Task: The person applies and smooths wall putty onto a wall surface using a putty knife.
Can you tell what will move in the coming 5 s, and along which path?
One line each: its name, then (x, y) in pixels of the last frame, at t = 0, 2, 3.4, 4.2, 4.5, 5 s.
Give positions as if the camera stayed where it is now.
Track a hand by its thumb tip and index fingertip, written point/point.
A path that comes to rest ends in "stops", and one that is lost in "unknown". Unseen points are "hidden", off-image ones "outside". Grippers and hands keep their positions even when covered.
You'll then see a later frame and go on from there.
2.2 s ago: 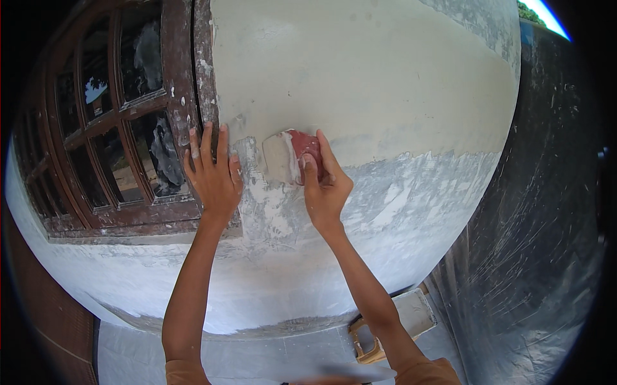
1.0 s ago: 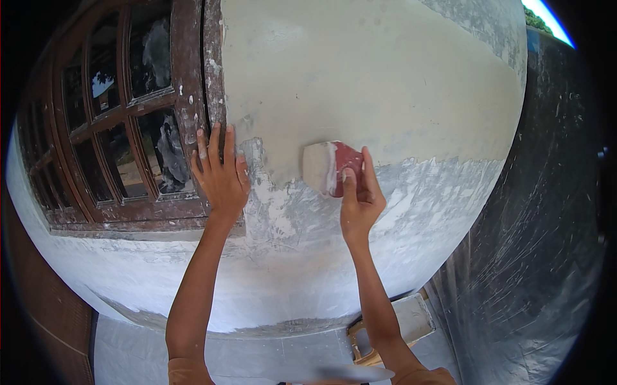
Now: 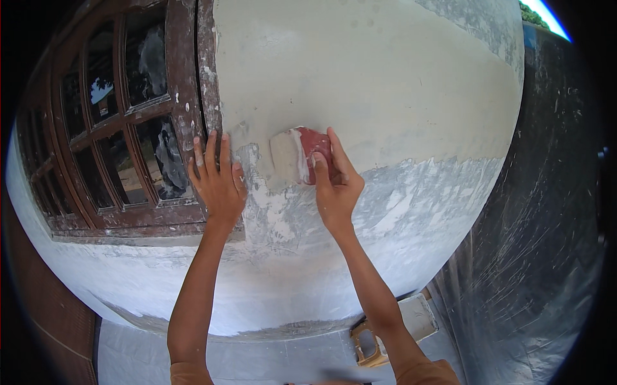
red putty knife: (301, 155) (364, 140) (328, 173) (407, 154) (290, 147) (287, 151)
right hand: (327, 155)/(341, 132) (364, 140)/(377, 119) (349, 177)/(361, 156) (414, 154)/(428, 139) (317, 147)/(327, 122) (313, 149)/(324, 126)

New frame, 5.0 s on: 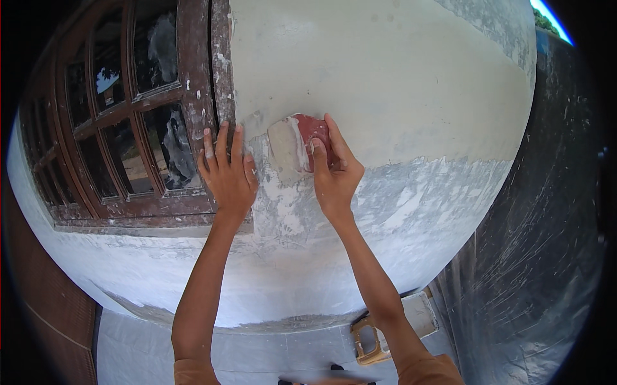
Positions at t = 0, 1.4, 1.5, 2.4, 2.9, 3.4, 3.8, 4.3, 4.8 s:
red putty knife: (299, 143) (324, 158) (371, 156) (428, 149) (454, 218) (424, 299) (404, 336) (390, 344) (387, 346)
left hand: (244, 155)/(235, 127) (243, 154)/(237, 126) (242, 155)/(236, 127) (280, 171)/(268, 137) (338, 229)/(334, 199) (365, 320)/(363, 305) (374, 357)/(369, 348) (375, 353)/(372, 351) (376, 353)/(373, 352)
right hand: (326, 142)/(338, 119) (343, 160)/(352, 138) (388, 157)/(399, 139) (441, 152)/(451, 136) (468, 221)/(479, 202) (431, 298)/(432, 291) (410, 334)/(409, 330) (394, 342)/(390, 340) (392, 345)/(388, 342)

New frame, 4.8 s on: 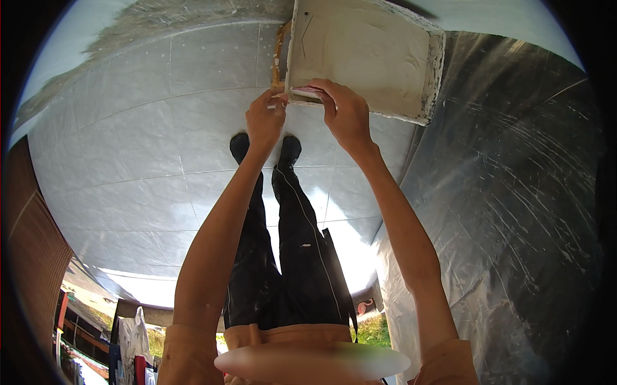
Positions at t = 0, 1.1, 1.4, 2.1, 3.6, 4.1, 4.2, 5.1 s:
red putty knife: (308, 91) (391, 45) hidden hidden hidden hidden hidden hidden
left hand: (285, 96)/(281, 90) (246, 51)/(243, 29) unknown
right hand: (322, 93)/(313, 83) (406, 46)/(409, 31) unknown

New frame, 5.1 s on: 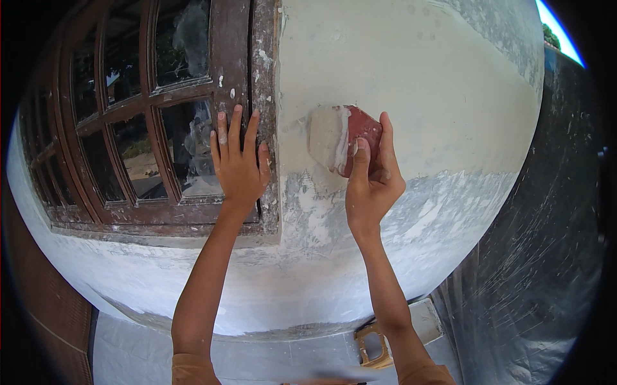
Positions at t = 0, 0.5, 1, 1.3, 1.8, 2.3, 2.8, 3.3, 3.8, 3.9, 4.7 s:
red putty knife: (344, 140) (344, 157) (311, 174) (338, 163) (355, 159) (333, 184) (340, 158) (404, 162) (334, 177) (308, 183) (368, 193)
right hand: (348, 142)/(368, 111) (354, 162)/(371, 135) (342, 177)/(358, 151) (362, 167)/(379, 142) (362, 164)/(378, 141) (347, 188)/(364, 164) (359, 162)/(372, 139) (409, 165)/(426, 148) (360, 181)/(374, 157) (332, 189)/(342, 163) (370, 196)/(386, 177)

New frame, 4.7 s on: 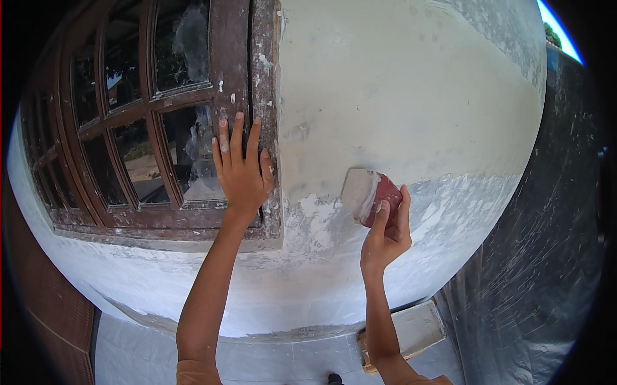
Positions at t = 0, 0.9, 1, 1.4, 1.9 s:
red putty knife: (371, 197) (319, 178) (339, 175) (309, 196) (372, 197)
right hand: (374, 201)/(389, 181) (348, 182)/(363, 158) (359, 181)/(373, 158) (336, 198)/(346, 174) (376, 200)/(391, 179)

